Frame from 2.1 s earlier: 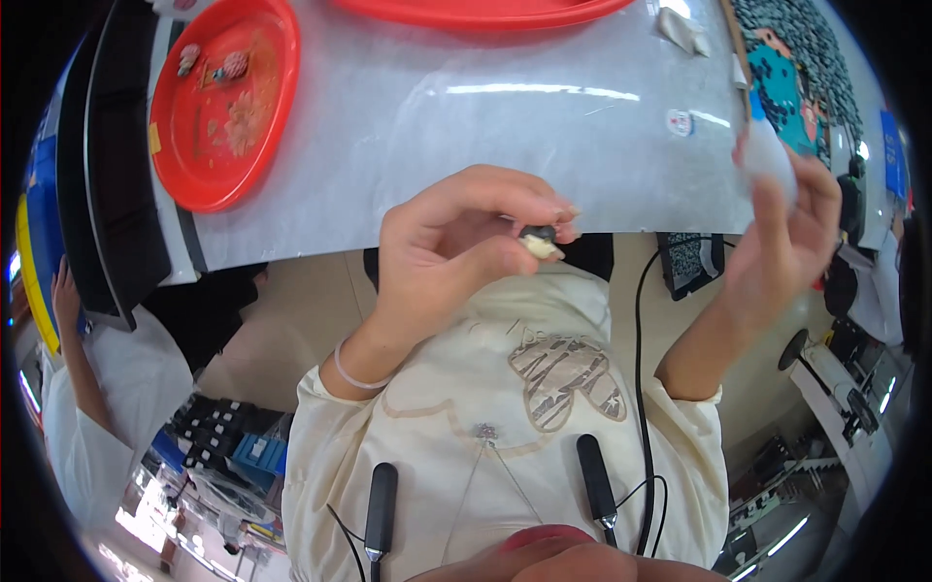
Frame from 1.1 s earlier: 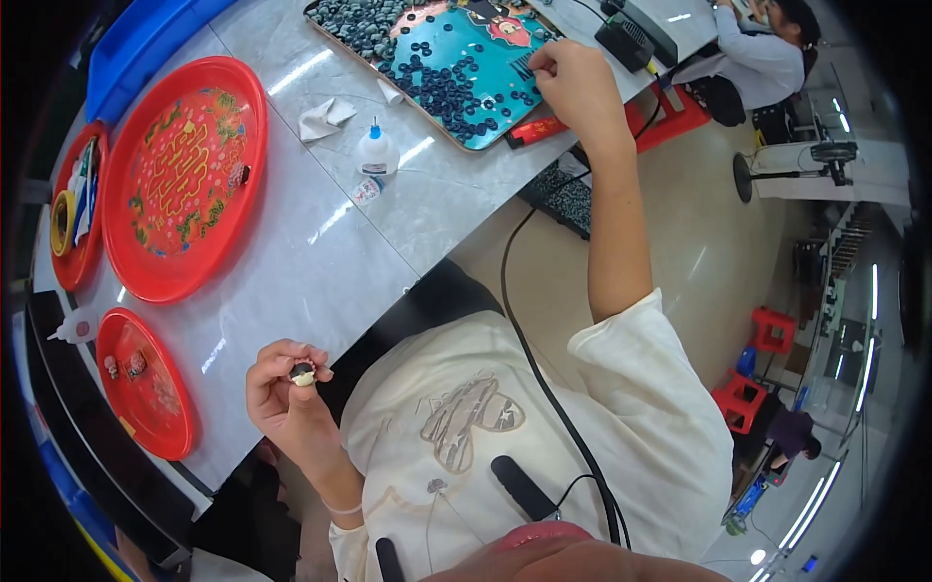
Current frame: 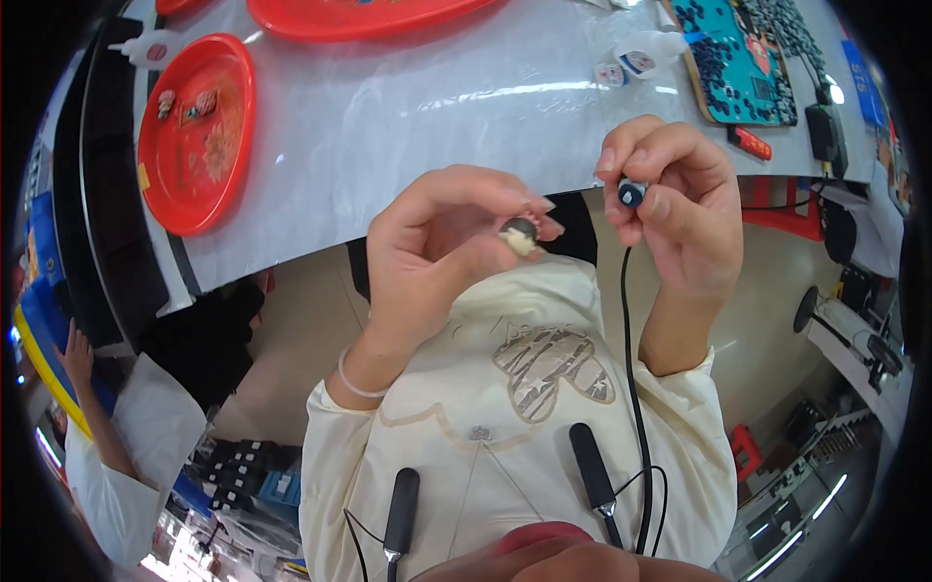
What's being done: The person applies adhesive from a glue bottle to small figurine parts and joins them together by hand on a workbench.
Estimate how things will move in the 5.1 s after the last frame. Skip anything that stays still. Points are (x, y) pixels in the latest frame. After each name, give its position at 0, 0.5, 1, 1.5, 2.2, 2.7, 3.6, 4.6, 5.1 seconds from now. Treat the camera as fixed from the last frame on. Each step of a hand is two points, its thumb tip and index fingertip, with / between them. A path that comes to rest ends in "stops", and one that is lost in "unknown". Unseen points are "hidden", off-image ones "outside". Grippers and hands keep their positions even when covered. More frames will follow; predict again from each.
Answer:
glue bottle with blue needle tip: (650, 54) (650, 54) (650, 54) (650, 54) (650, 54) (650, 54) (650, 54) (657, 106) (639, 157)
figurine head with pink hair: (520, 234) (518, 240) (515, 234) (516, 240) (548, 215) (238, 129) (189, 122) stops
small blue figurine body: (631, 194) (546, 239) (534, 233) (546, 253) (547, 239) (382, 174) (196, 126) stops
figurine head with pink hair: outside outside outside outside outside outside outside (363, 226) (457, 209)
left hand: (510, 262)/(516, 199) (508, 262)/(503, 207) (503, 259)/(494, 207) (496, 255)/(502, 199) (518, 241)/(523, 218) (260, 139)/(243, 105) outside (354, 239)/(359, 200) (459, 232)/(457, 176)
right hand: (652, 201)/(638, 158) (558, 248)/(577, 221) (543, 231)/(554, 219) (533, 293)/(538, 205) (522, 264)/(531, 177) (540, 234)/(555, 170) (652, 168)/(653, 156) (668, 127)/(659, 71) (677, 189)/(654, 94)

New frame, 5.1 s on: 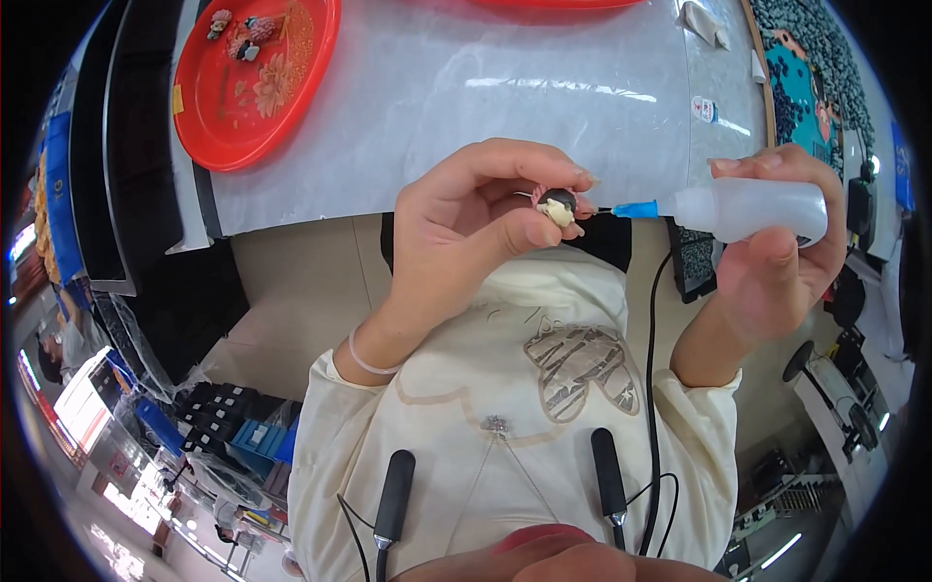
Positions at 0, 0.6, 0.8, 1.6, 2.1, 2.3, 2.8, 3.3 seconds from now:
glue bottle with blue needle tip: (748, 211) (721, 284) (765, 258) (743, 117) stops
figurine head with pink hair: (556, 207) (560, 225) (556, 221) (565, 183) (564, 183) (557, 187) (589, 231) (579, 244)
small blue figurine body: hidden hidden hidden hidden hidden hidden (660, 228) (622, 240)
left hand: (557, 232)/(564, 173) (561, 248)/(571, 196) (559, 248)/(567, 196) (571, 204)/(556, 165) (562, 196)/(560, 157) (560, 197)/(549, 159) (588, 249)/(586, 194) (576, 264)/(580, 211)
right hand: (777, 252)/(759, 150) (675, 351)/(749, 240) (753, 305)/(787, 208) (836, 191)/(839, 186) (829, 174)/(832, 167) (833, 190)/(840, 173) (689, 250)/(697, 214) (633, 258)/(646, 226)

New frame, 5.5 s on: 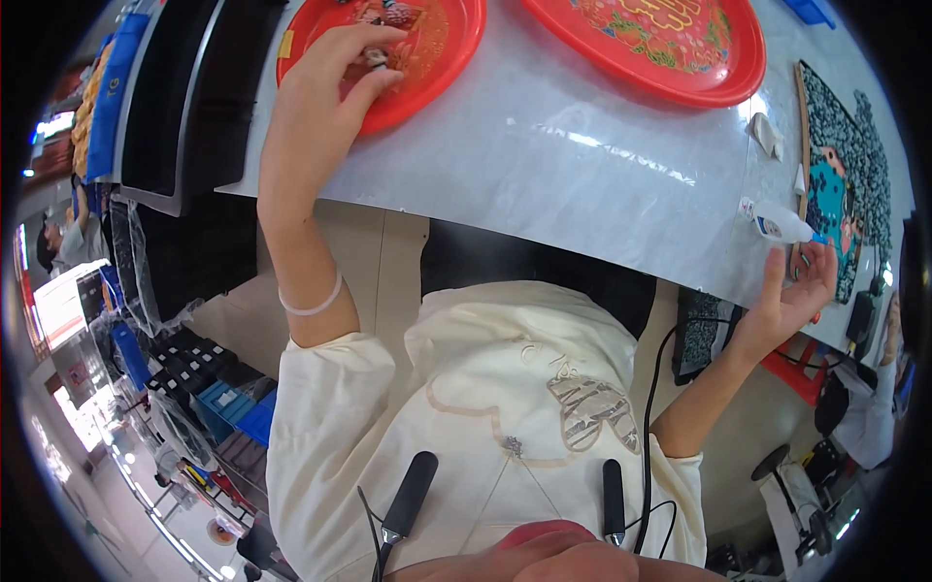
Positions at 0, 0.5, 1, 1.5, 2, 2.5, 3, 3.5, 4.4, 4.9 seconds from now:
glue bottle with blue needle tip: (781, 223) (803, 228) (785, 217) (778, 200) (776, 231) (501, 148) (484, 152) (473, 156) (484, 170) (504, 155)
left hand: (390, 73)/(392, 40) (399, 207)/(401, 186) (352, 411)/(375, 433) (411, 455)/(433, 454) (479, 430)/(497, 421) (395, 203)/(408, 195) (402, 207)/(411, 205) (396, 221)/(413, 202) (394, 209)/(408, 202) unknown
right hand: (788, 250)/(827, 249) (805, 235)/(813, 212) (818, 237)/(801, 184) (797, 225)/(795, 177) (785, 252)/(798, 212) (517, 175)/(558, 130) (486, 181)/(533, 138) (480, 190)/(525, 134) (490, 213)/(521, 141) (509, 202)/(545, 140)

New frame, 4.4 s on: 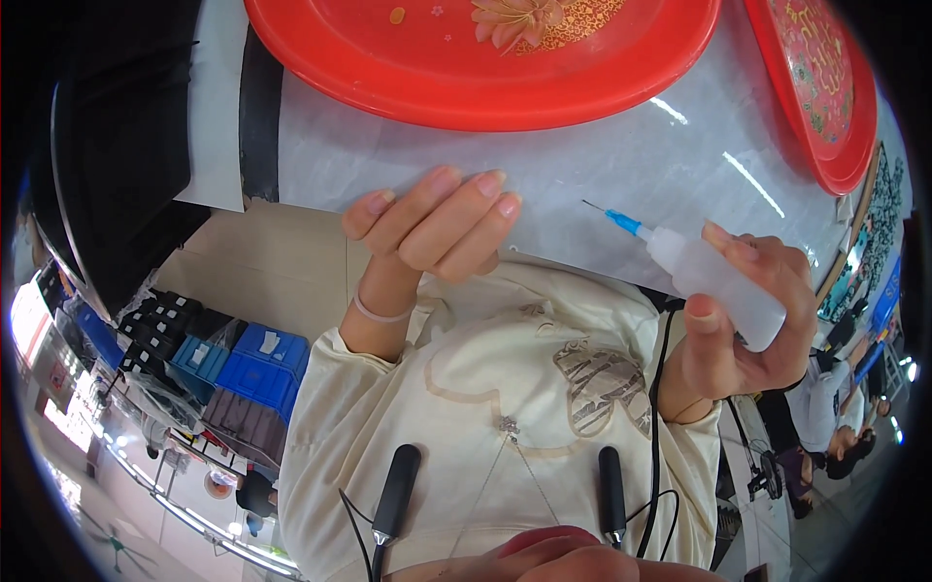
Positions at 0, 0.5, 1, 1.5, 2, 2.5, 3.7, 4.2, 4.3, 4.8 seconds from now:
glue bottle with blue needle tip: (718, 285) (749, 285) (728, 292) (751, 282) (717, 297) (764, 292) (760, 293) (772, 292) (759, 304) (772, 295)
right hand: (672, 298)/(746, 240) (703, 299)/(768, 255) (699, 295)/(764, 248) (725, 294)/(770, 237) (693, 307)/(746, 245) (747, 308)/(786, 251) (750, 300)/(787, 253) (761, 302)/(798, 253) (747, 310)/(787, 262) (764, 303)/(799, 254)

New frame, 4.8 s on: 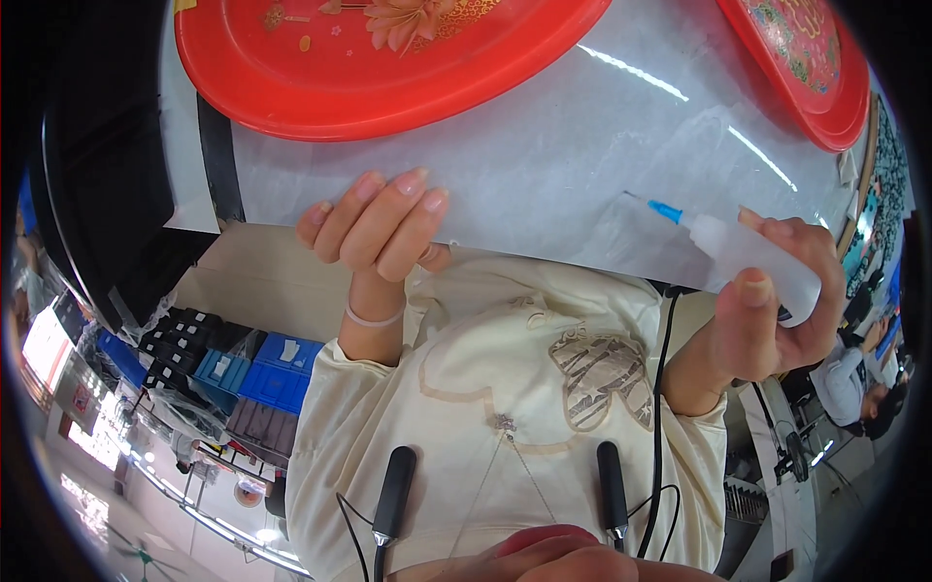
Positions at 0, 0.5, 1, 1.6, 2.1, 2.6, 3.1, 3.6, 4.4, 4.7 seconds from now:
glue bottle with blue needle tip: (756, 266) (744, 278) (769, 271) (756, 279) (767, 276) (767, 277) (762, 281) (821, 281) (781, 279) (774, 269)
left hand: (425, 253)/(439, 202) (422, 250)/(436, 205) (419, 249)/(432, 205) (418, 245)/(431, 202) (438, 243)/(416, 203) unknown
right hand: (745, 277)/(787, 216) (732, 288)/(768, 225) (760, 283)/(798, 225) (747, 284)/(783, 230) (752, 288)/(786, 229) (759, 285)/(789, 234) (754, 293)/(786, 234) (832, 310)/(837, 253) (798, 296)/(798, 241) (789, 280)/(796, 234)

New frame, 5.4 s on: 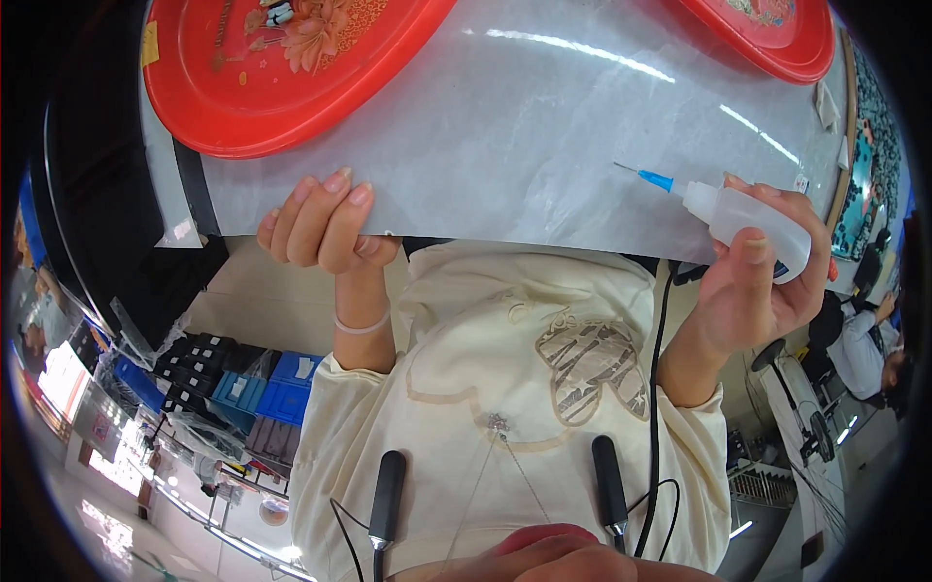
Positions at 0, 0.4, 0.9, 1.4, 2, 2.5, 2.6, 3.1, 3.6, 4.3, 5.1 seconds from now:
glue bottle with blue needle tip: (748, 227) (735, 250) (741, 250) (737, 243) (748, 247) (757, 246) (751, 255) (755, 260) (762, 244) (769, 250) (769, 253)
right hand: (753, 231)/(770, 185) (736, 255)/(759, 201) (742, 255)/(768, 202) (742, 255)/(766, 196) (755, 248)/(780, 203) (758, 257)/(784, 206) (753, 257)/(780, 210) (749, 267)/(776, 211) (763, 254)/(786, 205) (771, 254)/(791, 204) (768, 272)/(786, 208)

